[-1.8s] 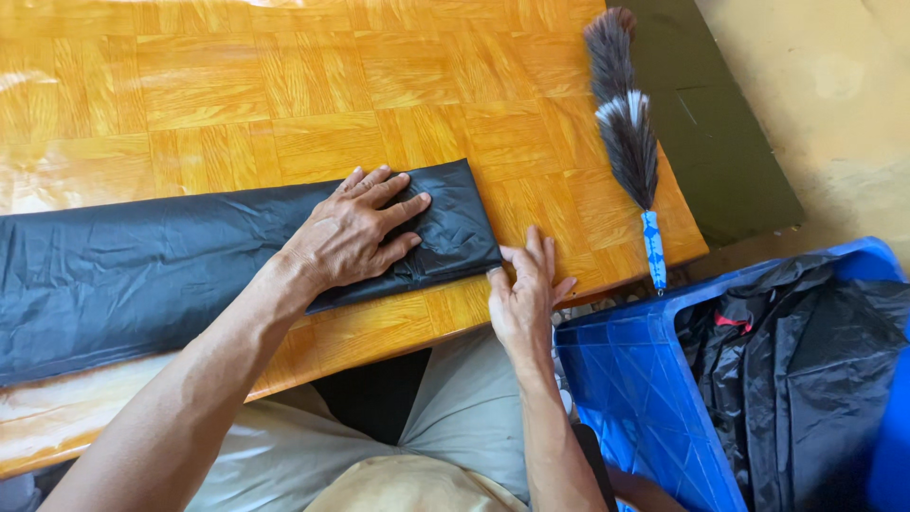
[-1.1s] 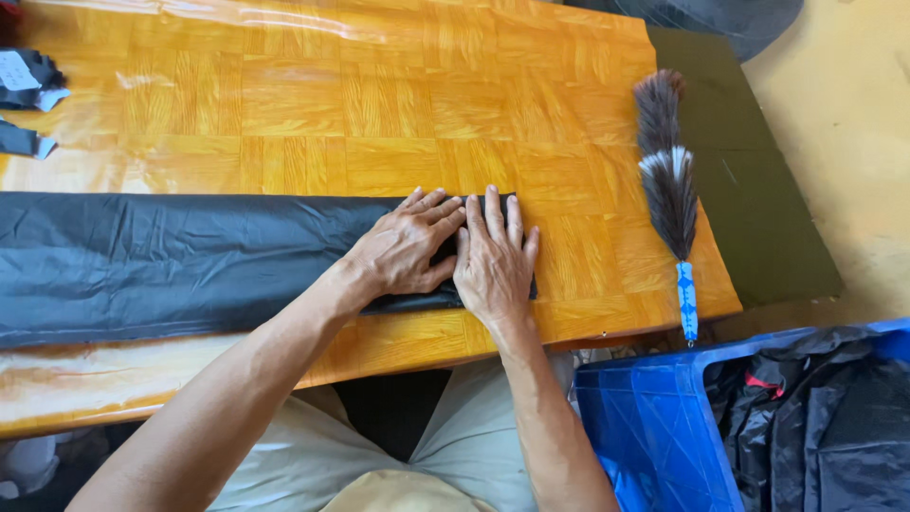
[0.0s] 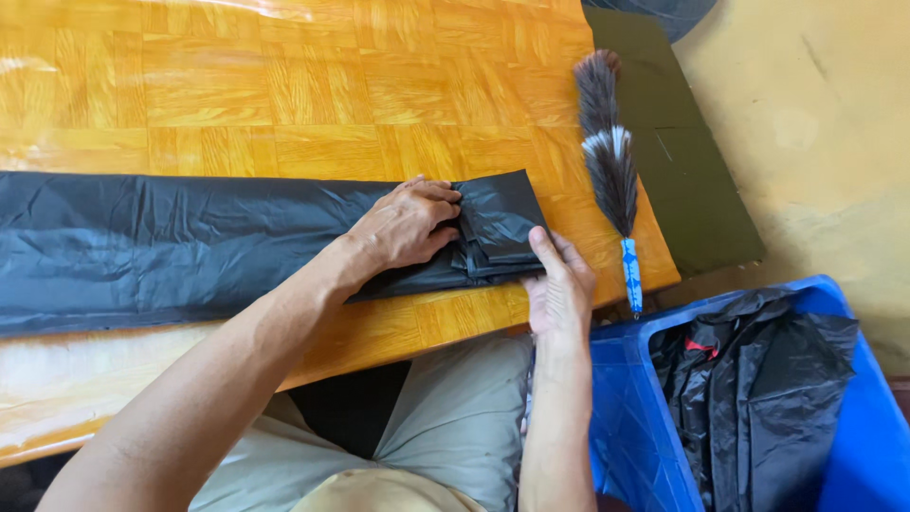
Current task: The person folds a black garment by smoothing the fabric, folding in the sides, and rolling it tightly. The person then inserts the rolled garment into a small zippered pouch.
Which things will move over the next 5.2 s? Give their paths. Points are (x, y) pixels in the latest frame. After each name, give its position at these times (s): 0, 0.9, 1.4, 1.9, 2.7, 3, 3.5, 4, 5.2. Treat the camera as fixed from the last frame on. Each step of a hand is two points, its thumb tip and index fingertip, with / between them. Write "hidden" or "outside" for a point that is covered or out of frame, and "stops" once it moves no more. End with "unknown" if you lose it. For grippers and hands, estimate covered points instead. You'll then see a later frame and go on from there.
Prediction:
black garment with red trim: (249, 245) (211, 240) (186, 247) (166, 250) (171, 244) (175, 249) (173, 252) (161, 248) (172, 249)
left hand: (458, 241)/(462, 221) (445, 247)/(439, 224) (414, 185)/(409, 152) (392, 192)/(407, 154) (380, 204)/(388, 184) (372, 205)/(375, 183) (365, 204)/(372, 183) (365, 205)/(372, 189) (363, 214)/(383, 208)
right hand: (530, 233)/(541, 229) (460, 266)/(492, 235) (447, 299)/(411, 243) (400, 212)/(415, 182) (399, 223)/(419, 179) (446, 187)/(438, 167) (436, 188)/(428, 173) (420, 195)/(407, 183) (396, 190)/(422, 155)

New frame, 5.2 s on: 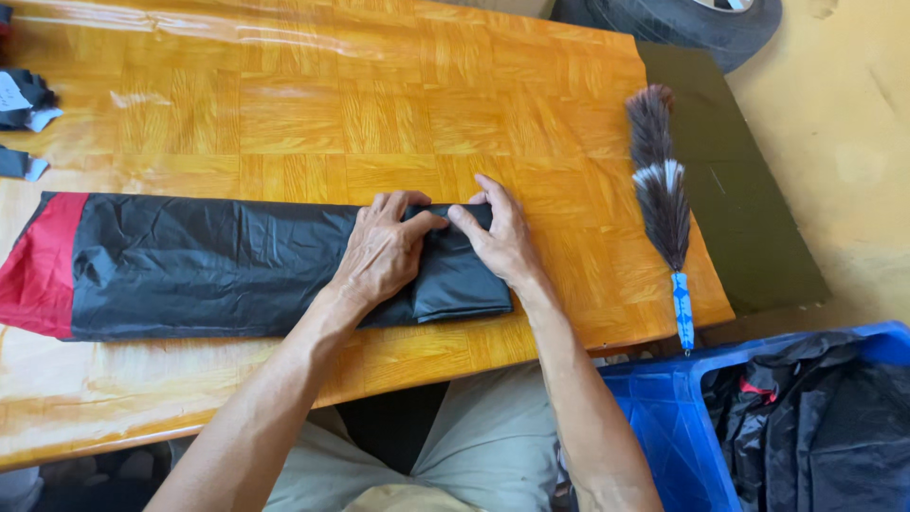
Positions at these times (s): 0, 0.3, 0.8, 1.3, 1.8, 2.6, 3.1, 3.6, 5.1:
black garment with red trim: (253, 266) (252, 270) (261, 267) (264, 267) (298, 260) (301, 260) (287, 262) (309, 266) (383, 257)
left hand: (421, 240)/(441, 235) (420, 246)/(440, 241) (373, 204)/(376, 170) (432, 277)/(428, 227) (471, 310)/(451, 231) (466, 312)/(451, 229) (459, 299)/(429, 233) (289, 320)/(251, 326) (330, 296)/(374, 239)
right hand: (453, 219)/(478, 185) (448, 213)/(485, 182) (417, 250)/(426, 207) (428, 252)/(436, 209) (456, 253)/(466, 205) (480, 242)/(494, 197) (451, 234)/(455, 209) (455, 236)/(460, 215) (455, 235)/(463, 214)

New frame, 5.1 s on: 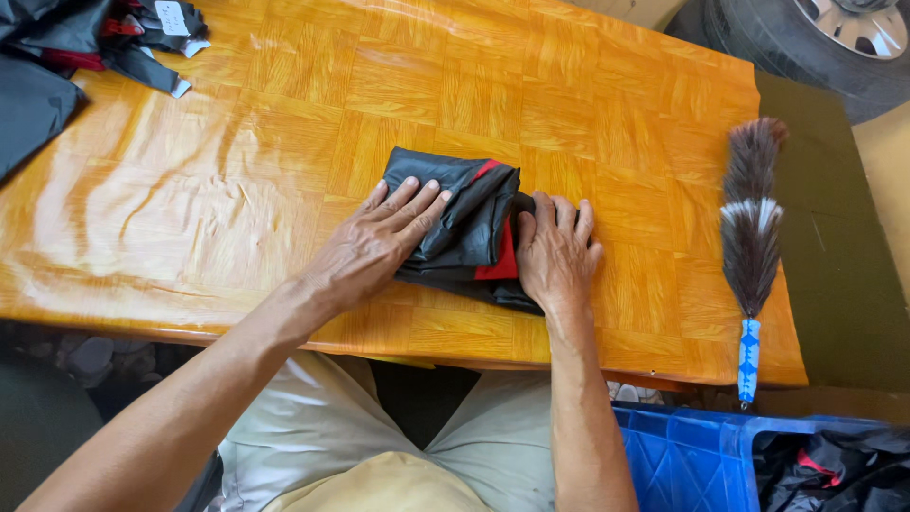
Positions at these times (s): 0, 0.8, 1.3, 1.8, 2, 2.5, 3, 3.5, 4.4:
black garment with red trim: (452, 228) (468, 242) (480, 240) (479, 241) (483, 240) stops
left hand: (396, 252)/(449, 207) (483, 229)/(448, 241) (489, 268)/(512, 224) (492, 297)/(515, 229) (494, 296)/(512, 230) (490, 299)/(536, 209) (494, 291)/(527, 225) (494, 289)/(525, 223) (503, 277)/(527, 224)
right hand: (526, 222)/(537, 205) (526, 226)/(536, 211) (570, 221)/(570, 203) (531, 216)/(535, 203) (528, 216)/(532, 200) (526, 223)/(540, 189) (525, 319)/(592, 255) (494, 316)/(603, 264) (537, 236)/(561, 201)

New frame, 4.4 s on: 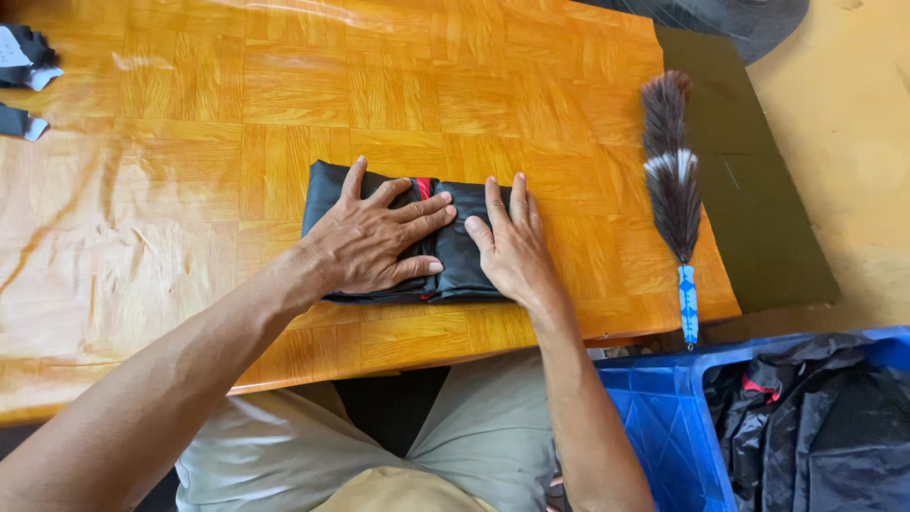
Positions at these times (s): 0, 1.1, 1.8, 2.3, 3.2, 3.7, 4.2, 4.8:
black garment with red trim: (419, 239) (413, 228) (363, 226) (345, 222) (390, 239) (423, 254) (410, 249) (442, 223)
left hand: (441, 276)/(457, 216) (424, 262)/(421, 220) (371, 253)/(377, 238) (346, 237)/(350, 208) (387, 259)/(300, 150) (399, 287)/(380, 229) (390, 269)/(361, 214) (385, 255)/(372, 230)
right hand: (471, 226)/(488, 186) (401, 260)/(462, 216) (384, 278)/(366, 206) (384, 296)/(326, 212) (468, 230)/(484, 184) (470, 256)/(473, 229) (434, 225)/(484, 232) (319, 251)/(358, 233)

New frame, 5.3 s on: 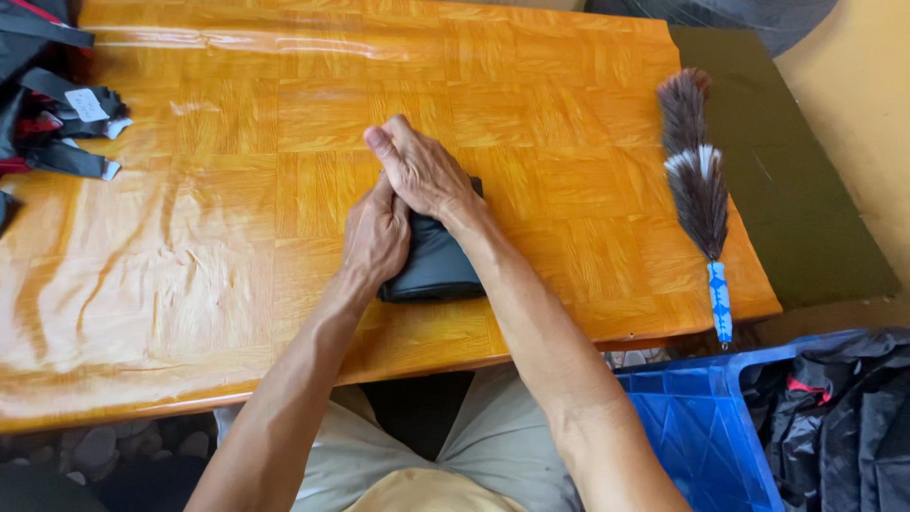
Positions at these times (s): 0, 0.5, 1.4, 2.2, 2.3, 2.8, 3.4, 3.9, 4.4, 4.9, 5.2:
black garment with red trim: (434, 249) (438, 240) (456, 239) (469, 230) (470, 228) (449, 233) (466, 273) (450, 274) (460, 267) (452, 276) (450, 268)
left hand: (405, 195)/(410, 186) (397, 185)/(390, 158) (412, 219)/(417, 198) (416, 237)/(424, 197) (415, 236)/(423, 197) (418, 242)/(393, 195) (435, 294)/(423, 231) (435, 311)/(407, 254) (437, 293)/(408, 247) (429, 222)/(425, 179) (421, 210)/(422, 188)
right hand: (371, 140)/(385, 151) (406, 181)/(433, 153) (438, 135)/(454, 192) (436, 218)/(456, 181) (436, 217)/(457, 181) (466, 216)/(487, 188) (470, 307)/(507, 261) (407, 343)/(458, 262) (400, 287)/(406, 263) (413, 170)/(424, 207) (418, 184)/(431, 186)

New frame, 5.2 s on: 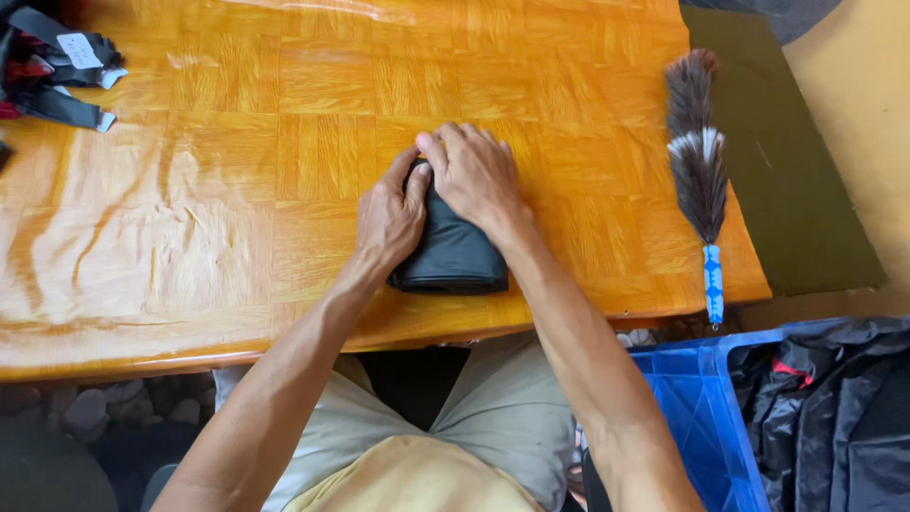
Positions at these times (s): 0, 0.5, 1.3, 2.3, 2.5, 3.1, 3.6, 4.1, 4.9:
black garment with red trim: (451, 235) (442, 219) (455, 204) (451, 218) (436, 227) (429, 230) (455, 227) (482, 162) (474, 267)
black VISION pouch with red zipper: outside outside outside outside outside outside outside outside (165, 162)
left hand: (425, 174)/(426, 153) (417, 167)/(418, 152) (406, 170)/(402, 155) (442, 154)/(433, 158) (422, 125)/(420, 146) (406, 143)/(410, 161) (404, 107)/(404, 120) (285, 120)/(295, 131) (463, 149)/(466, 159)
right hand: (423, 147)/(435, 151) (434, 198)/(446, 158) (410, 255)/(436, 202) (441, 203)/(449, 172) (427, 160)/(445, 162) (418, 164)/(422, 181) (140, 60)/(115, 33) outside (289, 147)/(286, 154)

